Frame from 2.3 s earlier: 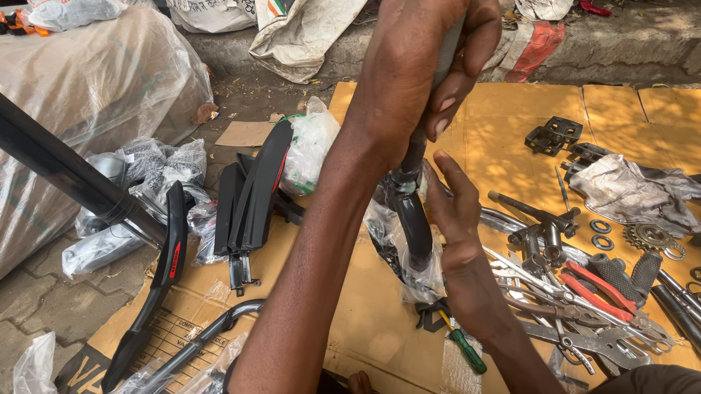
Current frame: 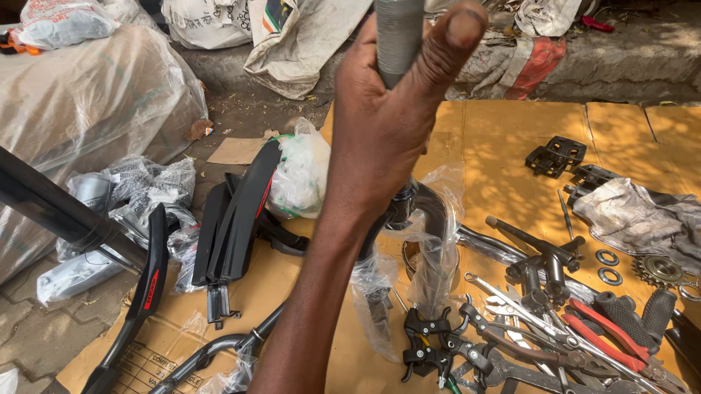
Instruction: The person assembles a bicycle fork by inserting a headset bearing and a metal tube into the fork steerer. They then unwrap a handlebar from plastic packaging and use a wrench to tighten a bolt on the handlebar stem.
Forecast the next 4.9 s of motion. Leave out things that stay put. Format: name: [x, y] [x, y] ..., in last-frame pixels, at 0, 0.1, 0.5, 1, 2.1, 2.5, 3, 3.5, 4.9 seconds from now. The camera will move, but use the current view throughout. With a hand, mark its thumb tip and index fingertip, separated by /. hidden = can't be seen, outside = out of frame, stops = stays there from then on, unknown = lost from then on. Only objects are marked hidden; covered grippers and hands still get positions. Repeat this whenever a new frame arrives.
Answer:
black bicycle fork with threaded steerer and plastic-wrapped legs: [403, 197] [426, 227] [437, 274] [442, 291] [433, 256] [420, 236] [415, 246] [411, 238] [387, 239]
headset ball bearing ring: [690, 290] [696, 265] hidden [599, 17] [463, 190] [430, 232] [421, 236] [419, 226] [388, 244]
left hand: [468, 33]/[445, 77] [515, 72]/[488, 82] [524, 158]/[494, 61] [550, 176]/[511, 63] [512, 147]/[444, 9] [458, 118]/[453, 55] [473, 131]/[465, 61] [460, 120]/[444, 53] [413, 131]/[392, 54]

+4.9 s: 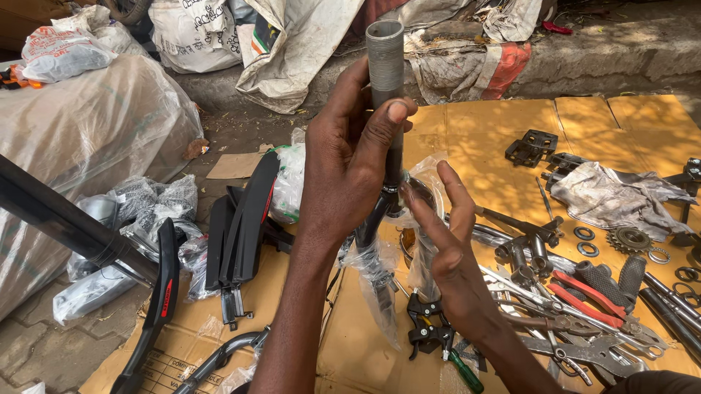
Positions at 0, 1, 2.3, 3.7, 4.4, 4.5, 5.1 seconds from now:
black bicycle fork with threaded steerer and plastic-wrapped legs: [390, 199] [388, 220] [386, 228] [390, 223] [157, 227] [163, 252] [244, 337]
headset ball bearing ring: [393, 185] [379, 212] [382, 223] [390, 213] [142, 200] [167, 236] [268, 325]
left hand: [404, 108]/[383, 51] [302, 80]/[334, 168] [248, 74]/[337, 140] [299, 61]/[366, 119] [117, 65]/[157, 89] [183, 117]/[184, 138] [362, 290]/[353, 289]
right hand: [458, 252]/[414, 182] [471, 232]/[406, 180] [534, 210]/[426, 172] [412, 271]/[410, 208] [581, 310]/[601, 290] [581, 306]/[593, 288] [522, 316]/[527, 297]

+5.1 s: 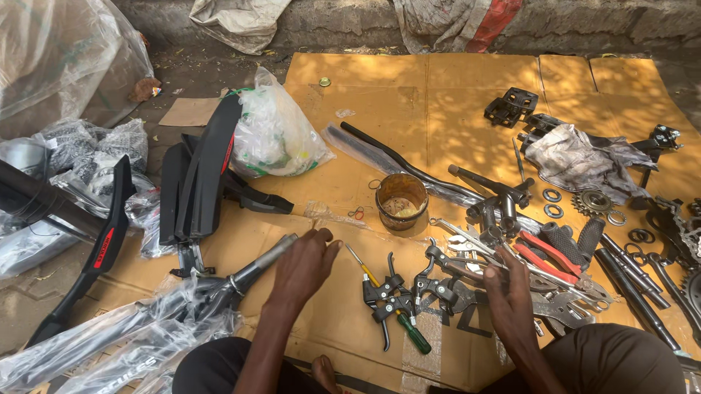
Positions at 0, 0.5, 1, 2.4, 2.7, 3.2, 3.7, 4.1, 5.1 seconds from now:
stained white rag: [586, 162] [586, 162] [586, 162] [586, 162] [586, 162] [586, 162] [586, 162] [573, 149] [374, 285]
black brake lever: [383, 298] [394, 297] [396, 292] [400, 285] [401, 285] [402, 284] [404, 276] [405, 264] hidden
green-handled screwdriver: [405, 325] [405, 325] [405, 325] [420, 315] stops
left hand: [336, 246]/[327, 246] [385, 303]/[395, 259] [386, 289]/[390, 265] [392, 291]/[389, 273] [392, 291]/[390, 272] [392, 290]/[388, 275] [394, 283]/[388, 270] [395, 274]/[388, 259] [360, 244]/[393, 243]
right hand: [493, 270]/[498, 252] [483, 174]/[455, 179] [432, 163]/[437, 167] [446, 157]/[416, 178] [456, 149]/[429, 160] [418, 168]/[424, 155] [503, 146]/[515, 142] [548, 144]/[550, 165] [367, 299]/[376, 273]

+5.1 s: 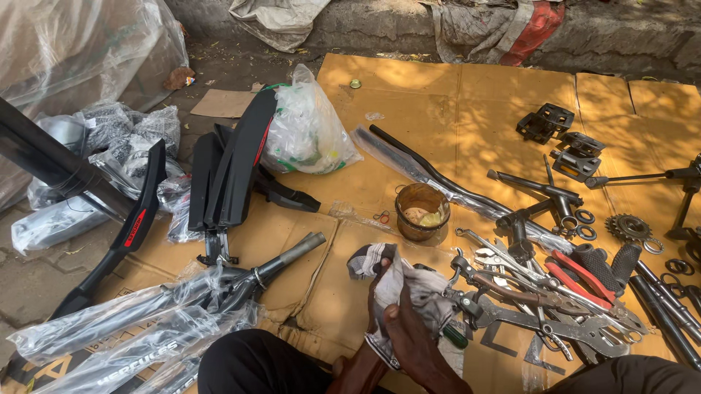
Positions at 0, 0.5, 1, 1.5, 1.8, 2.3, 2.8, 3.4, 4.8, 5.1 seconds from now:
stained white rag: [400, 290] [405, 276] [398, 277] [377, 269] [375, 282] [324, 250] [324, 249] [325, 256] [352, 263] [352, 263]
plastic-wrapped handlebar: [471, 201] [471, 201] [471, 201] [471, 201] [471, 201] [471, 201] [466, 196] [476, 196] [418, 216] [387, 207]
left hand: [391, 247]/[422, 250] [386, 253]/[409, 259] [388, 257]/[407, 260] [368, 254]/[389, 269] [373, 263]/[379, 275] [355, 260]/[313, 233] [374, 249]/[361, 230] [380, 252]/[377, 240] [453, 226]/[447, 226] [384, 148]/[386, 169]
right hand: [395, 303]/[401, 278] [385, 306]/[398, 266] [407, 285]/[396, 270] [382, 303]/[387, 271] [376, 308]/[363, 307] [497, 225]/[491, 213] [473, 202]/[477, 196] [483, 202]/[486, 193] [428, 362]/[424, 328] [434, 373]/[426, 339]

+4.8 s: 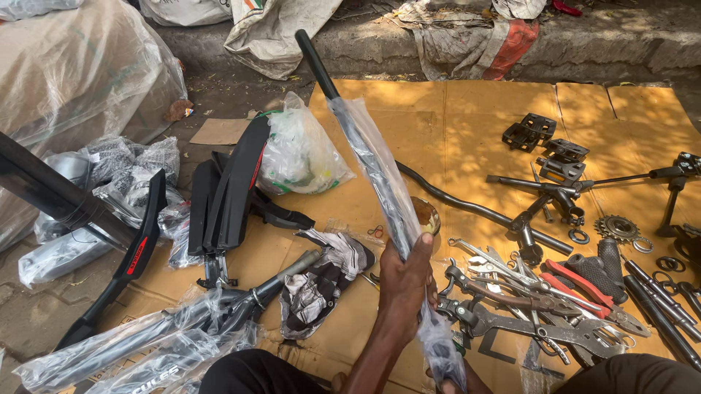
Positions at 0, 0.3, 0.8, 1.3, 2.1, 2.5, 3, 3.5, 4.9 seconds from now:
plastic-wrapped handlebar: [400, 224] [371, 217] [351, 205] [336, 172] [361, 256] [366, 274] [352, 273] [347, 280] [335, 271]
black handlebar stem: [526, 224] [526, 224] [526, 224] [526, 224] [550, 203] [530, 296] [511, 263] [501, 269] [468, 270]
left hand: [428, 232]/[425, 232] [360, 162]/[364, 180] [279, 71]/[280, 66] outside/[404, 25] [492, 231]/[473, 230] [486, 240]/[478, 227] [480, 230]/[476, 222] [479, 228]/[468, 229] [388, 269]/[382, 263]
right hand: [420, 367]/[415, 335] [425, 378]/[417, 345] [431, 386]/[420, 354] [513, 283]/[508, 271] [553, 226]/[571, 205] [503, 288]/[520, 272] [477, 269]/[483, 252] [461, 279]/[464, 275] [443, 286]/[490, 245]

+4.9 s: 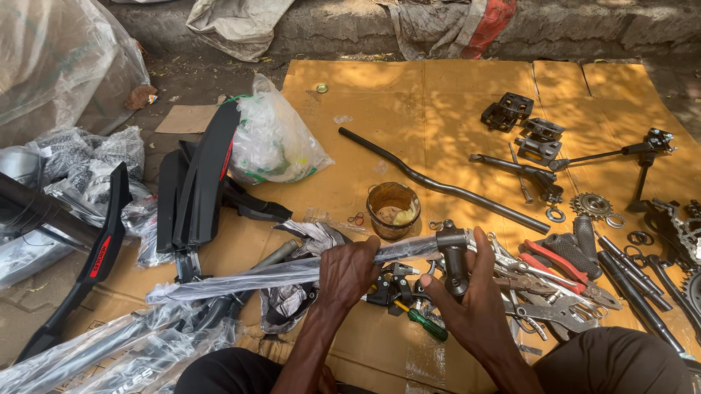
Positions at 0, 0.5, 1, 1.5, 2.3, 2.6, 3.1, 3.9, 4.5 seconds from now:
plastic-wrapped handlebar: [318, 268] [322, 280] [343, 282] [356, 278] [404, 266] [398, 266] [381, 253] [368, 253] [365, 247]
black handlebar stem: [455, 263] [454, 295] [422, 300] [431, 294] [434, 303] [410, 295] [408, 278] [387, 285] [391, 274]
left hand: [374, 261]/[367, 256] [378, 271]/[379, 252] [405, 281]/[406, 250] [418, 292]/[410, 297] [440, 270]/[445, 274] [406, 267]/[404, 263] [413, 269]/[398, 250] [395, 265]/[395, 274] [402, 285]/[395, 270]
right hand: [430, 278]/[475, 233] [430, 273]/[431, 294] [438, 271]/[425, 276] [456, 268]/[461, 255] [517, 303]/[542, 282] [534, 323]/[558, 300] [447, 302]/[456, 272] [465, 344]/[469, 320] [481, 349]/[487, 354]

